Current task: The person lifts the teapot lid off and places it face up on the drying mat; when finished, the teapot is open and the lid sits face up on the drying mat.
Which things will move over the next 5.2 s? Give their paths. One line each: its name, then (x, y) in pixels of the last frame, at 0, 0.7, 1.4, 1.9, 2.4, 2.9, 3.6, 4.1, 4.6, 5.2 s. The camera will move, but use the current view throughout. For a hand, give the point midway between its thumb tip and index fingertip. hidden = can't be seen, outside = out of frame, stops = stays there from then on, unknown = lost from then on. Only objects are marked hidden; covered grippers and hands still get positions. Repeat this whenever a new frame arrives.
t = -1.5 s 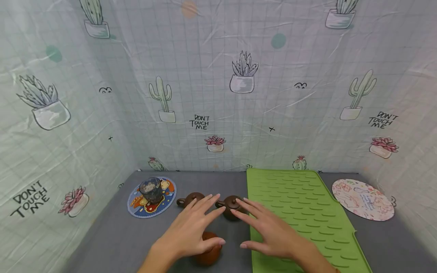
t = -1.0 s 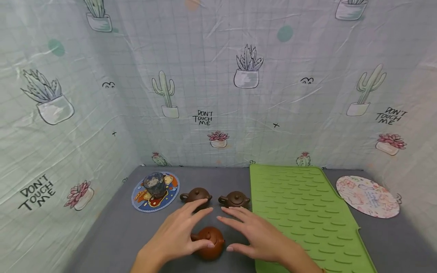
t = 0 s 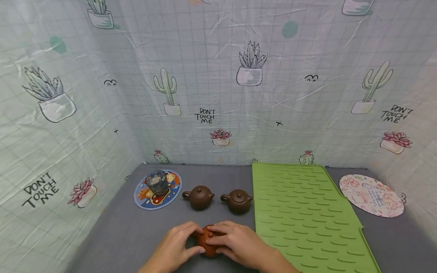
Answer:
orange-red clay teapot lid: (211, 236) (211, 236) (213, 230) (241, 219) (267, 219) (271, 236) (271, 247) stops
right hand: (209, 248) (210, 246) (214, 237) (242, 226) (265, 224) (271, 236) (269, 248) stops

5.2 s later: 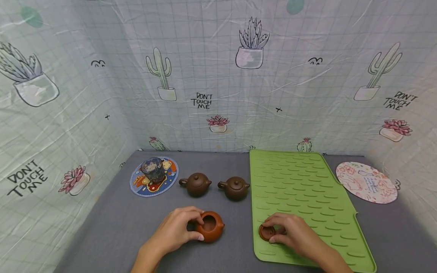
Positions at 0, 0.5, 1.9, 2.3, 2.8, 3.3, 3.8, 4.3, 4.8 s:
left hand: (202, 234) (202, 234) (222, 201) (228, 187) (229, 189) stops
right hand: (264, 236) (264, 236) (253, 194) (238, 188) (235, 192) (235, 191) (235, 191) (236, 189) (241, 184)

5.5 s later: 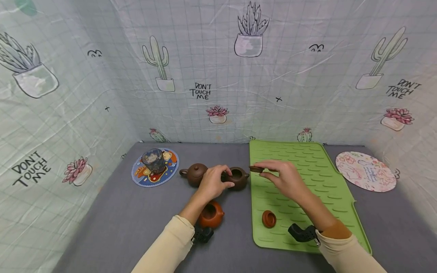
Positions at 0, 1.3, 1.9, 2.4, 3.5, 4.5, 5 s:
small dark brown teapot lid: (257, 169) (263, 190) stops
left hand: (232, 181) (232, 180) (232, 180) (232, 180) (232, 180) (233, 182) (214, 164)
right hand: (256, 171) (262, 195) (262, 196) (261, 194) (261, 195) (260, 193) (245, 173)

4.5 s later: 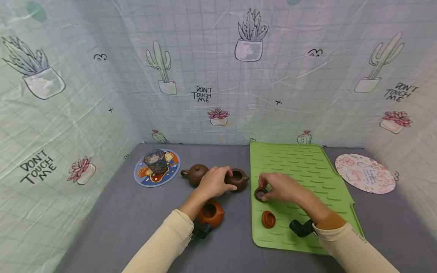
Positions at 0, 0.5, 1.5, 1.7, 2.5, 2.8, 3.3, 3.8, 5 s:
domed dark brown teapot lid: (198, 170) (198, 170) (198, 171) (198, 170) (198, 170) (197, 170) (198, 171) (199, 170) (220, 160)
left hand: (233, 182) (215, 165) (189, 177) (190, 179) (190, 179) (190, 178) (190, 178) (190, 178) (194, 179)
right hand: (260, 194) (245, 174) (199, 174) (196, 177) (196, 177) (196, 178) (196, 177) (197, 175) (217, 161)

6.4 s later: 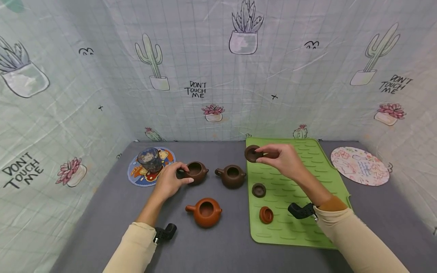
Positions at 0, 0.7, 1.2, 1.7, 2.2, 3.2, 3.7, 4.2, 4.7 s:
domed dark brown teapot lid: (253, 154) (257, 169) (258, 172) (258, 170) stops
right hand: (255, 157) (259, 171) (260, 174) (260, 171) (259, 167) (260, 169) stops

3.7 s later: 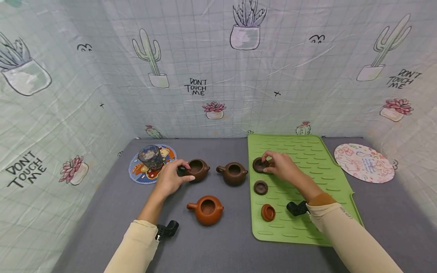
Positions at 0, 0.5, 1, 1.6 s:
left hand: (190, 174) (190, 174) (190, 173) (185, 163)
right hand: (263, 167) (263, 168) (264, 165) (275, 159)

